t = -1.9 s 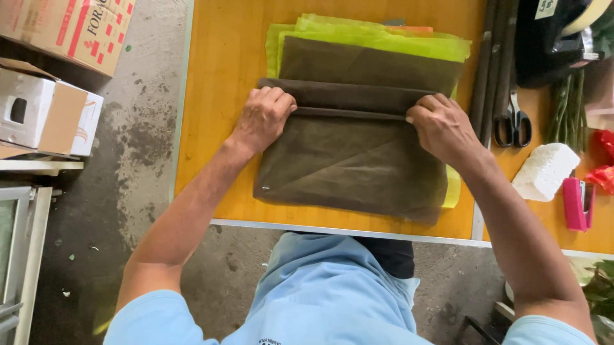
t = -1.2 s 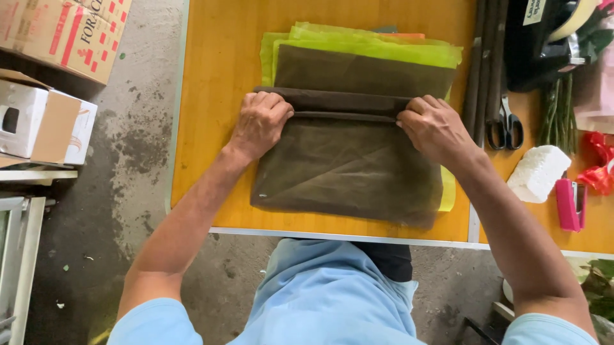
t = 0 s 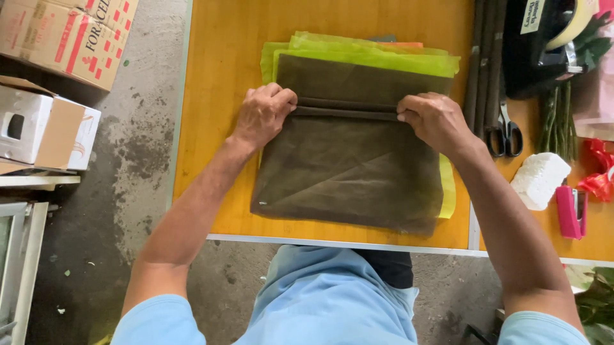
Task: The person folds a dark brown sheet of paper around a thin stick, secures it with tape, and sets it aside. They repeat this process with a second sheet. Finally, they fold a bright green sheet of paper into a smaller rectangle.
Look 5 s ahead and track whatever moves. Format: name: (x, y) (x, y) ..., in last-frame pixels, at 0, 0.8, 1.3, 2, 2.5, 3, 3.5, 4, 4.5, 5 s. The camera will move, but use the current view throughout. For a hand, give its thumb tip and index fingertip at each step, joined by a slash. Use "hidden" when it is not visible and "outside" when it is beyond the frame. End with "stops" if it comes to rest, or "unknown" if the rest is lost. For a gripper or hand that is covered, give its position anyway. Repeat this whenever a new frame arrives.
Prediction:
dark brown paper sheet: (345, 108) (345, 106) (345, 105) (351, 99) (354, 98) (358, 108) (374, 138) (385, 158) (404, 151) (486, 51)
left hand: (293, 106)/(291, 106) (292, 103)/(291, 97) (293, 104)/(289, 101) (316, 100)/(305, 97) (339, 101)/(337, 94) (348, 109)/(349, 104) (360, 143)/(352, 149) (373, 165)/(373, 175) (396, 154)/(396, 163) (470, 77)/(481, 79)
right hand: (399, 116)/(402, 113) (399, 109)/(401, 105) (397, 116)/(401, 111) (399, 102)/(396, 102) (402, 105)/(397, 103) (406, 121)/(402, 113) (408, 144)/(406, 133) (399, 159)/(388, 157) (425, 151)/(413, 153) outside/(596, 65)

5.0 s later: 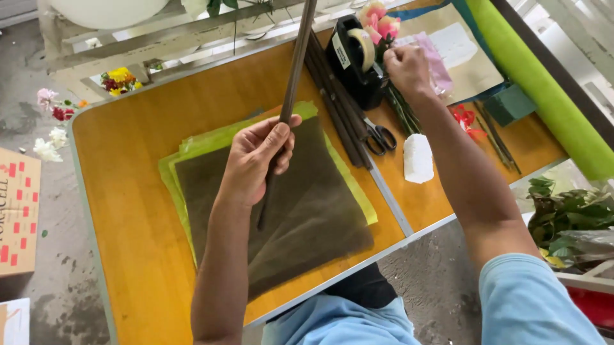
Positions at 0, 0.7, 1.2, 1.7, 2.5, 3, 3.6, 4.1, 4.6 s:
dark brown paper sheet: (287, 107) (275, 98) (286, 98) (288, 104) (320, 118) (321, 119) (324, 120) (322, 118) (320, 117)
piece of clear tape: hidden (378, 52) (382, 75) (385, 90) (313, 133) (318, 132) stops
left hand: (286, 128)/(300, 123) (274, 117)/(288, 116) (283, 118)/(294, 115) (285, 120)/(294, 115) (310, 140)/(314, 124) (311, 134)/(318, 124) (309, 130)/(316, 129) (306, 128)/(316, 127) (301, 129)/(311, 127)
right hand: (390, 52)/(391, 71) (382, 52)/(385, 56) (388, 79)/(393, 85) (382, 96)/(382, 91) (313, 139)/(317, 138) (315, 137)/(319, 137) (319, 146)/(315, 135) (322, 149)/(315, 138) (325, 149)/(316, 130)

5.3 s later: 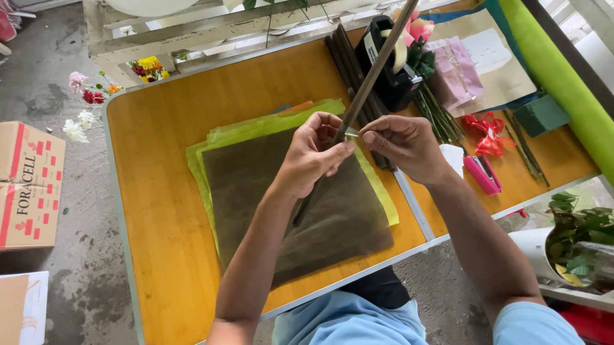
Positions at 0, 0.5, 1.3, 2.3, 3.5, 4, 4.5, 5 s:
dark brown paper sheet: (351, 115) (355, 115) (355, 118) (357, 118) (365, 86) (370, 101) stops
white foam block: (452, 159) (452, 159) (452, 159) (452, 159) (452, 159) (452, 159) (425, 114) (485, 114)
left hand: (351, 145)/(342, 126) (353, 135)/(347, 124) (349, 135)/(348, 122) (351, 136)/(350, 125) (333, 126)/(331, 117) (313, 113)/(312, 103) (320, 115)/(319, 106) (321, 118)/(320, 110)
right hand: (364, 139)/(362, 135) (359, 132)/(359, 131) (358, 131)/(357, 102) (354, 133)/(355, 103) (365, 86)/(369, 80) (366, 100)/(370, 93) (394, 123)/(415, 101) (462, 119)/(483, 111)

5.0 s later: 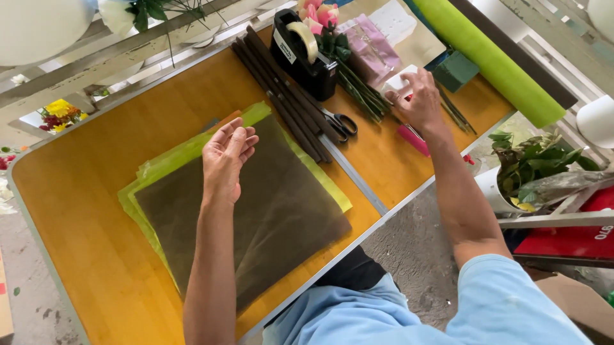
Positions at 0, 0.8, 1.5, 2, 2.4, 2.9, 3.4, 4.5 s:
dark brown paper sheet: (244, 205) (244, 205) (244, 205) (240, 214) (239, 213) (234, 215) (231, 218) (229, 196)
left hand: (241, 129)/(240, 121) (242, 132)/(241, 121) (220, 267)/(211, 252) (258, 289)/(236, 271) (243, 284)/(244, 280) (235, 290)/(233, 289) (229, 295)/(222, 294) (158, 278)/(159, 276)
right hand: (385, 94)/(402, 81) (405, 134)/(419, 119) (309, 216)/(310, 201) (318, 188)/(316, 182) (312, 218)/(308, 202) (310, 204)/(306, 185) (312, 217)/(302, 198) (293, 144)/(296, 156)

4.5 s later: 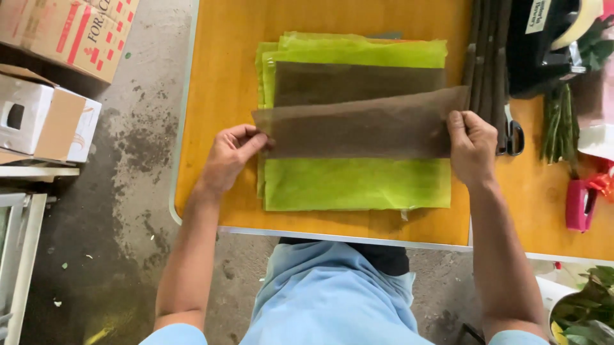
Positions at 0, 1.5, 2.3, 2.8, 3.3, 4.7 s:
dark brown paper sheet: (360, 113) (359, 103) (354, 101) (356, 101) outside (344, 113)
left hand: (270, 134)/(272, 134) (357, 128)/(358, 86) (307, 88)/(303, 60) (303, 72)/(304, 63) unknown
right hand: (458, 114)/(448, 127) (352, 127)/(349, 94) (392, 92)/(395, 63) (405, 73)/(404, 68) outside (391, 144)/(388, 142)

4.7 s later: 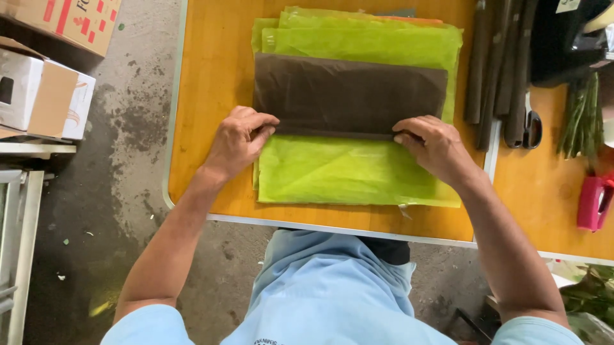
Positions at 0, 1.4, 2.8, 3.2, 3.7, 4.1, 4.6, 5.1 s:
left hand: (272, 130)/(275, 127) (284, 132)/(286, 136) (279, 130)/(284, 134) (286, 126)/(283, 135) (288, 122)/(284, 124) (284, 118)/(288, 122) (284, 119)/(285, 128) (289, 116)/(288, 115)
right hand: (398, 136)/(396, 133) (407, 141)/(407, 143) (410, 134)/(406, 136) (408, 131)/(405, 134) (407, 126)/(408, 127) (409, 125)/(409, 126) (407, 125)/(407, 128) (411, 115)/(412, 119)

